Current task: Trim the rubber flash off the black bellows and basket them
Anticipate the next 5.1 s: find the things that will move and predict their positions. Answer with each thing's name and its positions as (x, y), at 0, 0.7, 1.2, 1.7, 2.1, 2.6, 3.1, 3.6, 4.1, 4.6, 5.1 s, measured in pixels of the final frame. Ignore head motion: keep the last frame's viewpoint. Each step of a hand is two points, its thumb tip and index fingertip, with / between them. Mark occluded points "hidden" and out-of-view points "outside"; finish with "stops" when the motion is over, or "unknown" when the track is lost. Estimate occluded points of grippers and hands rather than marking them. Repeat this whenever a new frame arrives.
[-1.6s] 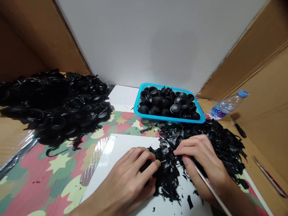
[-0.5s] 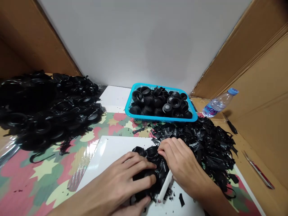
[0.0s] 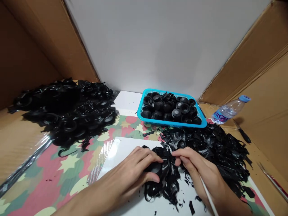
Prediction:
white-handled trimming knife: (207, 193) (184, 197) (193, 198) (226, 189) (209, 193) (210, 198) (194, 200) (203, 189) (210, 196) (206, 195) (189, 201)
left hand: (158, 177)/(162, 166) (156, 159)/(156, 163) (154, 160)/(152, 165) (155, 164)/(155, 166) (156, 166)/(156, 167) (157, 165)/(156, 166) (157, 165)/(158, 167) (155, 165)/(156, 169) (158, 172)/(162, 167) (162, 176)/(163, 166) (158, 169)/(160, 168)
right hand: (183, 159)/(171, 156) (169, 164)/(167, 173) (174, 162)/(172, 173) (197, 165)/(184, 171) (178, 172)/(175, 179) (176, 172)/(174, 178) (171, 171)/(162, 164) (179, 154)/(173, 153) (176, 171)/(174, 173) (171, 172)/(164, 168) (171, 174)/(162, 174)

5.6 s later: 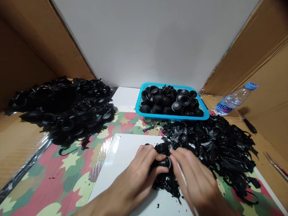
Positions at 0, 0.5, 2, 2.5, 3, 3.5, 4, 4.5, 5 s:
white-handled trimming knife: (184, 180) (203, 190) (211, 193) (212, 192) (210, 196) (192, 192) (215, 194) (211, 193) (208, 193)
left hand: (160, 163)/(163, 163) (159, 164)/(163, 156) (159, 166)/(163, 156) (161, 170)/(167, 163) (164, 170)/(168, 164) (163, 171)/(170, 166) (160, 174)/(165, 162) (161, 171)/(167, 161) (158, 170)/(166, 160)
right hand: (177, 161)/(168, 153) (175, 167)/(168, 157) (174, 167)/(168, 156) (173, 167)/(166, 163) (174, 167)/(166, 168) (175, 160)/(169, 160) (180, 170)/(171, 157) (175, 169)/(169, 164) (175, 173)/(169, 167)

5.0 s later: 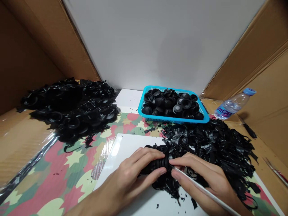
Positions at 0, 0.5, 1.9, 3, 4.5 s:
white-handled trimming knife: (207, 192) (203, 191) (203, 197) (174, 196) (192, 195)
black rubber bellows: (162, 164) (162, 164) (156, 156) (156, 156) (169, 156)
left hand: (159, 169)/(167, 159) (160, 170)/(167, 160) (150, 160)/(161, 150) (156, 142)/(154, 149) (167, 164)/(163, 174)
right hand: (175, 172)/(170, 166) (175, 170)/(168, 164) (185, 161)/(171, 152) (168, 166)/(156, 164) (175, 156)/(174, 155)

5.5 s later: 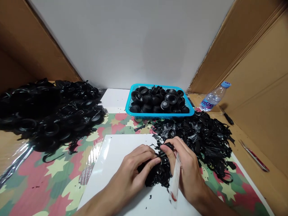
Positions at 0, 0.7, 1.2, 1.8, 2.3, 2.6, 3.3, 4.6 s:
white-handled trimming knife: (176, 177) (203, 157) (198, 174) (215, 172) (190, 176) (188, 176) (214, 168) (192, 174)
black rubber bellows: (158, 156) (150, 168) (167, 154) (158, 152) (162, 153) (159, 154) (163, 154) (162, 158)
left hand: (156, 158)/(159, 170) (150, 166)/(156, 172) (159, 161)/(171, 143) (153, 158)/(161, 143) (157, 163)/(162, 147) (156, 159)/(161, 145) (161, 167)/(165, 149) (162, 165)/(164, 154)
right hand: (166, 145)/(163, 153) (190, 127)/(185, 130) (170, 143)/(165, 135) (185, 151)/(180, 159) (170, 165)/(167, 161) (170, 163)/(160, 157) (188, 139)/(182, 135) (174, 155)/(166, 152)

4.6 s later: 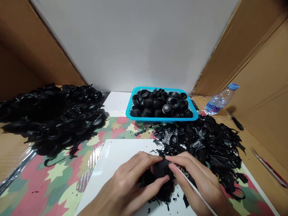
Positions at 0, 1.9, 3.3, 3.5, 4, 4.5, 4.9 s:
white-handled trimming knife: (195, 190) (203, 158) (171, 101) (177, 108) (176, 177) (184, 181) (183, 186)
black rubber bellows: (161, 169) (174, 137) (163, 97) hidden hidden hidden hidden
black rubber bellows: hidden (133, 161) (128, 168) (129, 159) (135, 161) (139, 160) (137, 159)
left hand: (161, 176)/(164, 163) (146, 165)/(147, 159) (140, 189)/(140, 164) (137, 153)/(141, 143) (142, 159)/(144, 154) (146, 165)/(147, 153) (148, 163)/(146, 152)
right hand: (175, 165)/(166, 162) (180, 132)/(175, 137) (158, 94)/(160, 89) (160, 95)/(164, 101) (151, 153)/(148, 152) (157, 156)/(152, 153) (153, 165)/(148, 168)

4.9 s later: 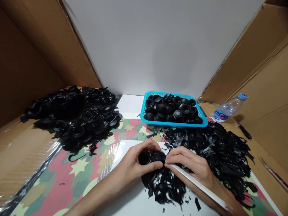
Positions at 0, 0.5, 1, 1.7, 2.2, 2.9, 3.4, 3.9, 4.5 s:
white-handled trimming knife: (199, 185) (198, 183) (199, 180) (187, 175) (202, 177) (206, 187) (204, 186) (196, 188) (214, 184)
left hand: (163, 163)/(160, 152) (163, 165)/(158, 144) (161, 165)/(158, 148) (160, 168)/(160, 148) (157, 161)/(162, 143) (162, 159)/(160, 156) (160, 159)/(161, 156) (158, 159)/(163, 154) (161, 157)/(160, 153)
right hand: (169, 165)/(165, 167) (169, 162)/(166, 165) (168, 160)/(165, 165) (167, 150)/(160, 152) (174, 152)/(173, 156) (172, 162)/(173, 165) (171, 163)/(170, 163) (171, 164)/(160, 156) (177, 154)/(172, 143)

